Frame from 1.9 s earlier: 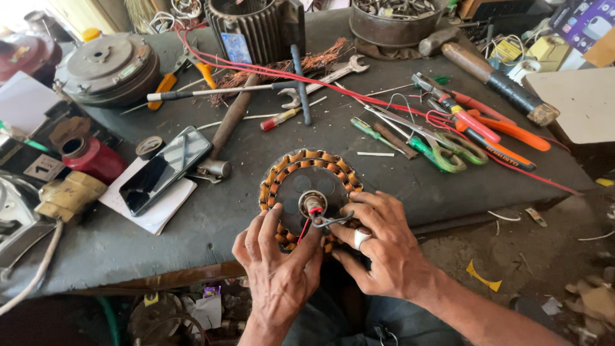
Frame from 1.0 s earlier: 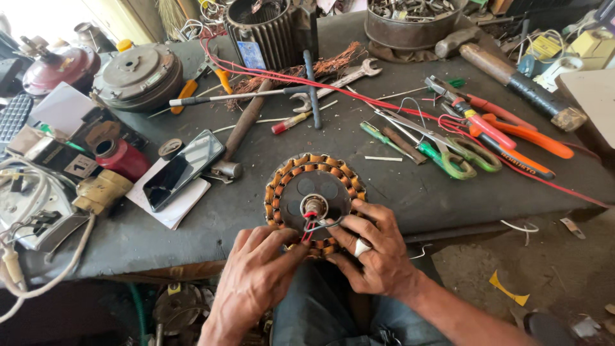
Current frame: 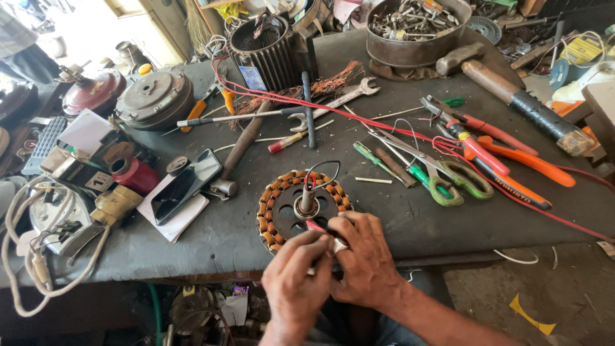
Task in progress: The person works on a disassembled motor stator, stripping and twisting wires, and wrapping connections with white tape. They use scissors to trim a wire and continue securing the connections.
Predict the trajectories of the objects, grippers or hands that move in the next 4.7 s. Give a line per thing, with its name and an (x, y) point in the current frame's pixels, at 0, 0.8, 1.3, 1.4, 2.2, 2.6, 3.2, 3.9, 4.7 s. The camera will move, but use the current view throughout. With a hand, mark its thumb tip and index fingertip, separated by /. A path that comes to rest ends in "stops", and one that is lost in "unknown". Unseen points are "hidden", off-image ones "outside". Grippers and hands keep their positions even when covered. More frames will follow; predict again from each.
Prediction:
motor stator with copper coils and lead wires: (304, 211) (306, 213) (297, 223) (291, 227) (292, 218) stops
left hand: (325, 248)/(323, 239) (284, 234)/(281, 213) (275, 238)/(286, 225) (263, 241)/(278, 224) (288, 261)/(300, 244) (290, 258)/(296, 248) (283, 264)/(300, 246) (295, 265)/(294, 255) (303, 277)/(309, 263)
right hand: (323, 264)/(323, 233) (317, 271)/(310, 230) (317, 277)/(307, 246) (314, 282)/(315, 239) (318, 274)/(320, 239) (314, 281)/(312, 254) (311, 275)/(309, 253) (311, 285)/(311, 264) (339, 275)/(335, 286)

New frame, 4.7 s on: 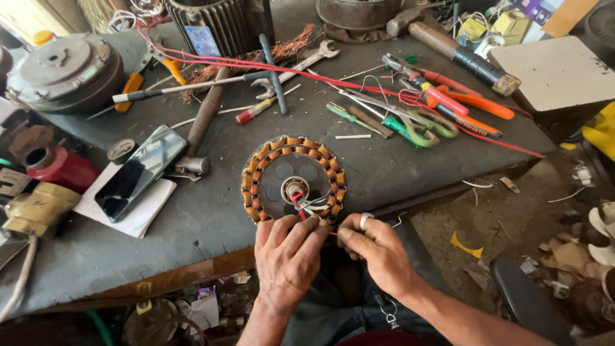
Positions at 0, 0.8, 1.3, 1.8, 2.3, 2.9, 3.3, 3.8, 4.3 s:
short white insulation sleeve: (353, 136) (353, 136) (351, 133) (375, 142) (391, 240) (385, 231) (379, 225) (381, 224) (378, 230)
left hand: (317, 239)/(324, 221) (313, 230)/(312, 222) (313, 236)/(298, 223) (301, 247)/(291, 227) (317, 242)/(294, 221) (311, 251)/(308, 236) (324, 239)/(326, 224) stops
right hand: (347, 231)/(343, 243) (329, 233)/(334, 231) (361, 143)/(361, 133) (371, 159)/(365, 141) (376, 250)/(377, 242) (371, 240)/(369, 230) (365, 230)/(366, 219) (364, 229)/(365, 221) (353, 236)/(364, 224)

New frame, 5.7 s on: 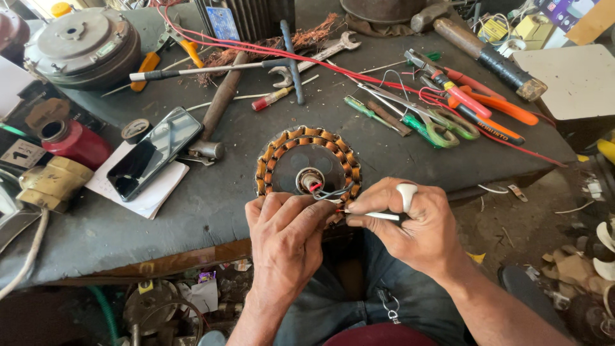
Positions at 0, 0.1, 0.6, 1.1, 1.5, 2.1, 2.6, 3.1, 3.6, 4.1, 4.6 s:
motor stator with copper coils and lead wires: (308, 176) (307, 177) (305, 180) (305, 179) (304, 178) (306, 175) (307, 173) (303, 168) (296, 163) (306, 171) (305, 173)
short white insulation sleeve: (377, 215) (376, 213) (351, 238) (333, 238) (351, 247) (351, 226) (368, 228) (362, 197) (340, 206) (346, 221) (374, 233)
left hand: (326, 217)/(332, 201) (328, 217)/(330, 204) (277, 233)/(271, 225) (277, 232)/(270, 225) (279, 231)/(272, 225) (315, 238)/(306, 224) (317, 230)/(311, 222) (306, 213)/(295, 202) (298, 211)/(297, 194) (311, 231)/(315, 214) (314, 229)/(293, 216)
right hand: (350, 222)/(353, 208) (352, 221)/(354, 208) (337, 243)/(336, 223) (330, 235)/(317, 231) (337, 241)/(334, 239) (340, 226)/(333, 219) (349, 232)/(351, 221) (340, 210)/(347, 188) (328, 211)/(322, 206) (337, 236)/(338, 229) (366, 241)/(358, 223)

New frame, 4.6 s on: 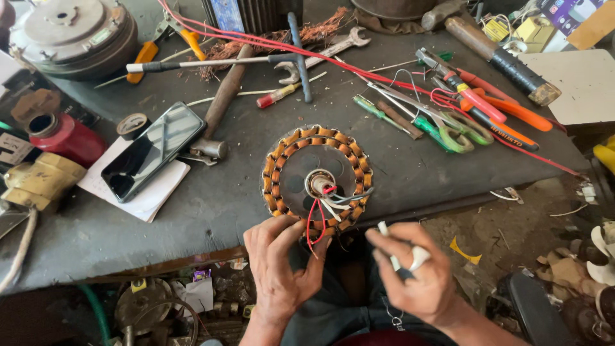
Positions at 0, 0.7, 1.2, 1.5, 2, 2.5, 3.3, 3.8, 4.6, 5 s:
short white insulation sleeve: (389, 245) (371, 199) (388, 205) (383, 206) (377, 207) (379, 204) (383, 200) (385, 198) (429, 198) (412, 198)
left hand: (326, 240)/(305, 228) (344, 239)/(329, 238) (346, 217)/(358, 193) (345, 221)/(355, 200) (344, 223)/(353, 201) (356, 215)/(354, 204) (363, 218)/(363, 207) (369, 214)/(361, 209) (363, 216)/(362, 203) (366, 217)/(366, 205)
right hand: (380, 253)/(372, 235) (362, 214)/(362, 205) (369, 208)/(366, 203) (363, 217)/(365, 214) (359, 216)/(358, 209) (356, 219)/(367, 215) (360, 220)/(368, 216) (364, 214)/(374, 212) (423, 201)/(412, 195) (411, 198)/(402, 193)

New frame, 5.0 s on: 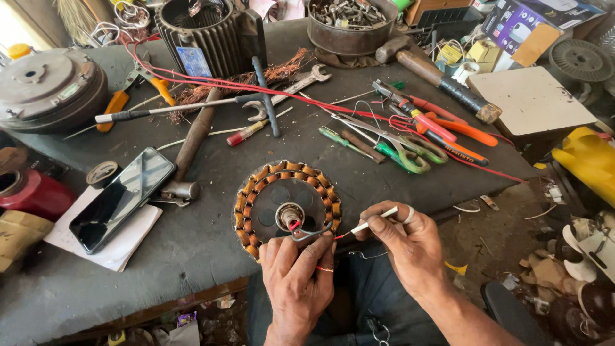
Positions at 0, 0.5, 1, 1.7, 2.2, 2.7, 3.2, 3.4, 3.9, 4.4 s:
motor stator with copper coils and lead wires: (287, 213) (287, 213) (287, 213) (284, 214) (284, 214) (283, 213) (282, 214) (285, 216) (291, 217) (278, 204)
short white insulation sleeve: (375, 220) (372, 219) (371, 220) (368, 210) (368, 212) (367, 213) (368, 214) (369, 214) (372, 226) (348, 212)
left hand: (332, 244)/(329, 232) (332, 246)/(329, 232) (331, 245)/(328, 234) (331, 245)/(327, 233) (329, 245)/(326, 232) (329, 245)/(325, 232) (329, 246)/(325, 233) (331, 246)/(327, 234) (335, 249)/(330, 238) (321, 226)/(315, 220)
right hand: (374, 220)/(365, 216) (371, 220)/(364, 215) (358, 229)/(359, 219) (355, 217)/(354, 199) (353, 221)/(356, 199) (351, 224)/(357, 199) (350, 226)/(355, 217) (353, 224)/(356, 221) (347, 235)/(354, 231) (329, 222)/(336, 219)

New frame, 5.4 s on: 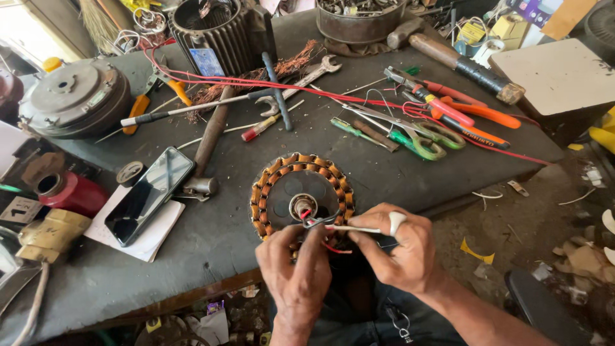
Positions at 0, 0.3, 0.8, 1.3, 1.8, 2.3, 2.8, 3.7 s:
short white insulation sleeve: (356, 229) (358, 232) (346, 239) (346, 234) (331, 227) (338, 232) (331, 239) hidden
left hand: (315, 239)/(318, 227) (315, 237)/(316, 221) (315, 235)/(317, 219) (314, 231)/(316, 220) (313, 237)/(318, 226) (327, 239)/(330, 226) (332, 245)/(329, 232) (333, 248)/(334, 231)
right hand: (355, 235)/(354, 223) (354, 235)/(354, 225) (338, 239)/(335, 228) (357, 248)/(363, 230) (342, 236)/(340, 231) (363, 242)/(368, 235) (359, 247)/(355, 239) (348, 243)/(350, 234)

